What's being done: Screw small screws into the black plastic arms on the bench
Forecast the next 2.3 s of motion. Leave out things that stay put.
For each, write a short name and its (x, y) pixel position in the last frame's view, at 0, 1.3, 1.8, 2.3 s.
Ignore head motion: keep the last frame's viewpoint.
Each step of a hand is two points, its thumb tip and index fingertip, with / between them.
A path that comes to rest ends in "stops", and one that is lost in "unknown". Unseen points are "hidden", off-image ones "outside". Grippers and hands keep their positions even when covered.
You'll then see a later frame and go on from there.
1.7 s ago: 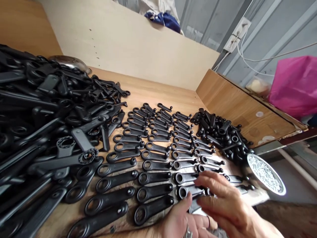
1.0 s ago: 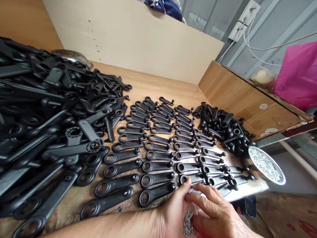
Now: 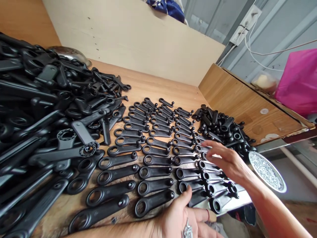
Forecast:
handful of small silver screws: (187, 231) outside outside hidden
left hand: (189, 185)/(220, 223) (208, 209)/outside outside/(194, 236) unknown
right hand: (203, 155)/(204, 158) outside outside (200, 216)/(196, 220)

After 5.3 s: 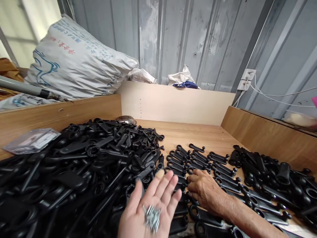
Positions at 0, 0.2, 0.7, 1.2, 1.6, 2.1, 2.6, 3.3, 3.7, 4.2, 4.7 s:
handful of small silver screws: (152, 217) (159, 186) (155, 186) (155, 190) (151, 189) (153, 190) (153, 190) (156, 192) (157, 191) (154, 191) (156, 188)
left hand: (138, 178)/(160, 169) (149, 165)/(163, 158) (142, 166)/(161, 158) (145, 166)/(163, 159) (138, 168)/(158, 159) (139, 167)/(159, 159) (139, 168)/(159, 159) (142, 168)/(162, 160) (147, 169)/(167, 161) (149, 169)/(163, 167) (143, 169)/(161, 162)
right hand: (189, 192)/(193, 197) (188, 181)/(187, 185) (162, 187)/(161, 195) (160, 183)/(160, 190) (185, 183)/(186, 191) (188, 196)/(187, 203) (187, 198)/(190, 204) (163, 195)/(162, 203) (159, 199)/(158, 203) (157, 195)/(156, 199) (192, 204)/(190, 214)

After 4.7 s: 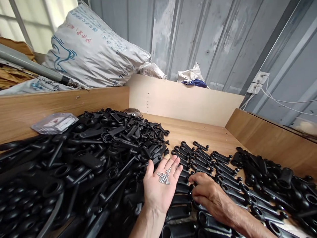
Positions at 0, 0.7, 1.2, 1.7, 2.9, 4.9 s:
handful of small silver screws: (164, 177) (167, 180) (163, 177) (168, 178) (168, 175) (173, 176)
left hand: (153, 159)/(169, 155) (154, 160)/(171, 156) (155, 164)/(176, 158) (160, 162)/(171, 161) (160, 160)/(173, 159) (161, 160)/(178, 158)
right hand: (196, 195)/(193, 203) (186, 177)/(180, 182) (166, 185)/(166, 181) (187, 162)/(187, 167) (219, 172)/(222, 176) (214, 170)/(213, 172)

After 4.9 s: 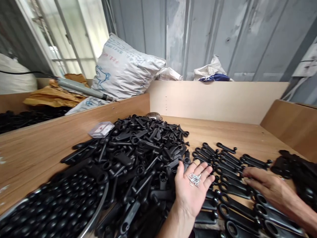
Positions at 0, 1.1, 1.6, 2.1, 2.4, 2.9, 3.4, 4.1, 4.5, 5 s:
handful of small silver screws: (195, 178) (202, 187) (202, 190) (198, 186) (198, 186) (193, 185) (194, 184) (202, 172) (190, 164) (187, 163)
left hand: (181, 161)/(199, 160) (197, 169)/(209, 169) (205, 173)/(206, 170) (202, 173)/(200, 168) (198, 167)/(204, 169) (188, 166)/(200, 166) (188, 165)/(201, 165) (194, 155)/(210, 155) (179, 151)/(193, 149) (175, 149)/(190, 147)
right hand: (244, 177)/(244, 179) (207, 179)/(210, 184) (206, 172)/(207, 178) (201, 173)/(207, 179) (214, 163)/(215, 168) (259, 184)/(258, 189) (251, 186)/(252, 191) (209, 175)/(209, 178) (209, 156)/(207, 160) (217, 163)/(217, 165)

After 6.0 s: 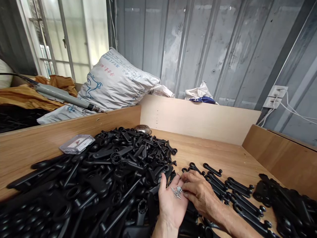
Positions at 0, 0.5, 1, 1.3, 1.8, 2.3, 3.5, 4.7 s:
right hand: (185, 192)/(182, 196) (200, 189)/(197, 193) (207, 203)/(203, 207) (206, 202)/(203, 207) (202, 199)/(200, 202) (187, 188)/(184, 192) (210, 207)/(210, 213) (185, 192)/(179, 194)

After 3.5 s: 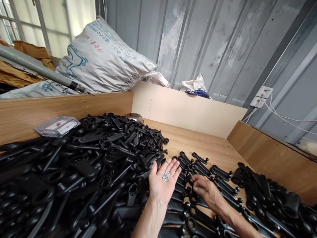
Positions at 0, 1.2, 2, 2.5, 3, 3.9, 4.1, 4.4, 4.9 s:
right hand: (195, 189)/(195, 194) (175, 176)/(169, 178) (191, 177)/(189, 180) (187, 178)/(186, 182) (183, 169)/(178, 169) (178, 166)/(175, 171) (190, 154)/(191, 158) (194, 157)/(196, 161) (191, 156)/(193, 159)

